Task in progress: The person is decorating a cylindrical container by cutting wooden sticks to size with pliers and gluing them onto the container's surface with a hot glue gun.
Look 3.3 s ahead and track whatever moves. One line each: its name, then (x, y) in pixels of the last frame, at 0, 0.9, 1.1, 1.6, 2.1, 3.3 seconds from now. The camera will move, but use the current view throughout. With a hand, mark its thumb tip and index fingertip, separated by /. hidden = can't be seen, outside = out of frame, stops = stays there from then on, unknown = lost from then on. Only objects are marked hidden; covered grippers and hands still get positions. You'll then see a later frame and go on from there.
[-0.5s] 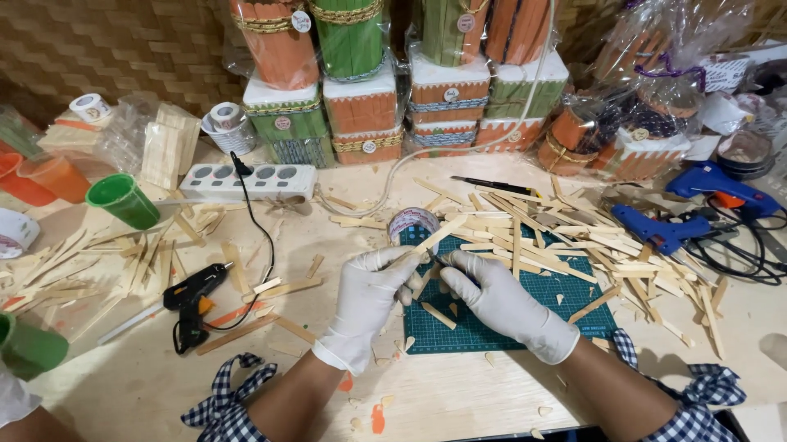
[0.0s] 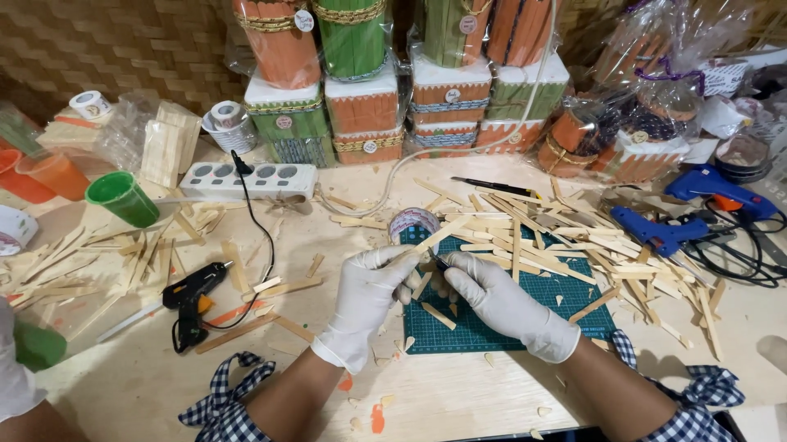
flat wooden stick: (430, 241) (436, 245) (437, 246) (434, 245) (442, 242) (444, 260)
blue-handled cutting pliers: (445, 266) (453, 271) (454, 272) (452, 270) (490, 233) (497, 235)
left hand: (417, 256)/(421, 252) (422, 260)/(425, 252) (424, 261)/(427, 251) (423, 260)/(424, 251) (422, 258)/(423, 251) (427, 260)/(438, 266)
right hand: (448, 270)/(437, 279) (443, 270)/(440, 270) (445, 271)/(445, 276) (443, 271)/(442, 274) (458, 250)/(462, 239) (462, 250)/(471, 233)

